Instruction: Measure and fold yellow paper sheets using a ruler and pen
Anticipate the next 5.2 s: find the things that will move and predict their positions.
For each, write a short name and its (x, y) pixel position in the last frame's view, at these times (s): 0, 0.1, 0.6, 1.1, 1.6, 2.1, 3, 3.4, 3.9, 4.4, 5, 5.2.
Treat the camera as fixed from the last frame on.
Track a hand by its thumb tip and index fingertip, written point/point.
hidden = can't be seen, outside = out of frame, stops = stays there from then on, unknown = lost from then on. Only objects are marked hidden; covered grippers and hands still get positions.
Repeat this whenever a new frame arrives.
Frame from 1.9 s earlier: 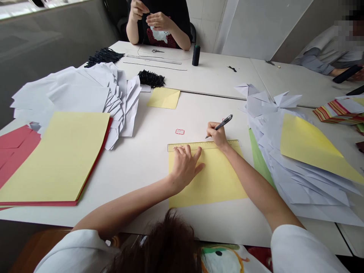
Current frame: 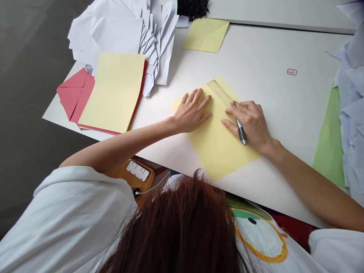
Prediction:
black and silver pen: (239, 125) (239, 126) (239, 128) (250, 128) (261, 93) (282, 82) (290, 83) (279, 90) (276, 91) stops
clear plastic ruler: (234, 108) (234, 109) (240, 117) (235, 126) (228, 128) (227, 129) (227, 132) (219, 118) (222, 112) (222, 113) (225, 110) (225, 109)
yellow paper sheet: (219, 129) (219, 129) (219, 122) (210, 121) (211, 121) (213, 120) (214, 122) (209, 117) stops
left hand: (211, 114)/(211, 99) (212, 114)/(212, 98) (208, 100)/(204, 90) (214, 99)/(215, 80) (226, 121)/(228, 111) (226, 122)/(227, 111) (227, 125)/(230, 113) (218, 111)/(219, 98) (221, 104)/(221, 91) (223, 106)/(221, 91) (227, 109)/(224, 87) (228, 109)/(224, 87)
right hand: (225, 120)/(225, 114) (224, 122)/(224, 115) (232, 119)/(225, 115) (238, 118)/(227, 111) (255, 86)/(252, 80) (263, 77)/(267, 71) (268, 71)/(269, 84) (267, 74)/(266, 89) (264, 78)/(269, 90) (263, 75)/(268, 91) stops

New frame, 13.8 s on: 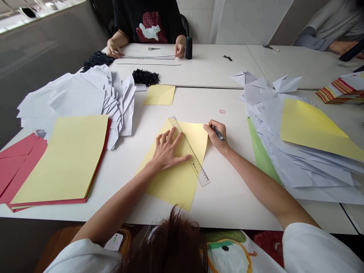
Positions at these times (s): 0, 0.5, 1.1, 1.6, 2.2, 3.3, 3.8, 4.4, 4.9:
black and silver pen: (217, 132) (217, 132) (214, 136) (206, 144) (205, 148) (201, 153) (193, 150) (186, 131) (209, 156)
right hand: (203, 125)/(212, 133) (204, 126)/(212, 132) (199, 130)/(209, 136) (193, 134)/(199, 141) (193, 142)/(201, 145) (193, 141)/(194, 148) (186, 140)/(184, 143) (179, 123)/(180, 127) (197, 145)/(197, 150)

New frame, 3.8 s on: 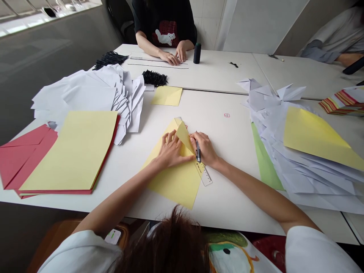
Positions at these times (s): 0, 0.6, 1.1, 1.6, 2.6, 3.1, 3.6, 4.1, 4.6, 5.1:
black and silver pen: (198, 149) (192, 130) (214, 156) (229, 168) (215, 156) (208, 163) (202, 165) (206, 162) (200, 145) (211, 167)
clear plastic ruler: (193, 151) (193, 151) (193, 152) (193, 151) (154, 153) stops
left hand: (194, 157)/(191, 136) (196, 158)/(188, 134) (195, 157)/(192, 138) (197, 158)/(185, 132) (157, 158)/(160, 132) (174, 146)/(179, 139) (193, 144)/(194, 136) (191, 138)/(188, 124) (194, 144)/(189, 125) (194, 144)/(189, 124)
right hand: (192, 139)/(190, 142) (186, 122)/(186, 127) (203, 145)/(202, 150) (214, 156)/(212, 160) (202, 149)/(208, 151) (194, 154)/(191, 149) (193, 157)/(187, 153) (196, 152)/(189, 149) (196, 141)/(187, 136) (206, 159)/(194, 156)

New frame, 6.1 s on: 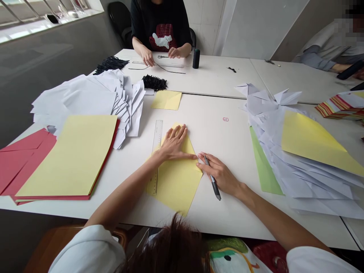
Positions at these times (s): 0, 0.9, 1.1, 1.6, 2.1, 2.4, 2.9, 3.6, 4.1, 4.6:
black and silver pen: (213, 179) (213, 178) (213, 179) (204, 154) (212, 170) (217, 178) (226, 184) (220, 186) (220, 186) (220, 178)
left hand: (195, 155)/(188, 128) (183, 123)/(179, 120) (181, 123)/(182, 124) (190, 144)/(192, 137) (188, 144)/(192, 136) (188, 144)/(193, 136) (189, 144)/(193, 136) (200, 163)/(192, 134) (186, 129)/(178, 120) (191, 144)/(191, 131)
right hand: (206, 169)/(195, 165) (206, 169)/(195, 164) (206, 169)/(194, 164) (202, 148)/(190, 144) (206, 163)/(196, 164) (209, 169)/(199, 171) (215, 172)/(205, 175) (212, 174)/(203, 176) (212, 174)/(203, 177) (212, 168)/(203, 163)

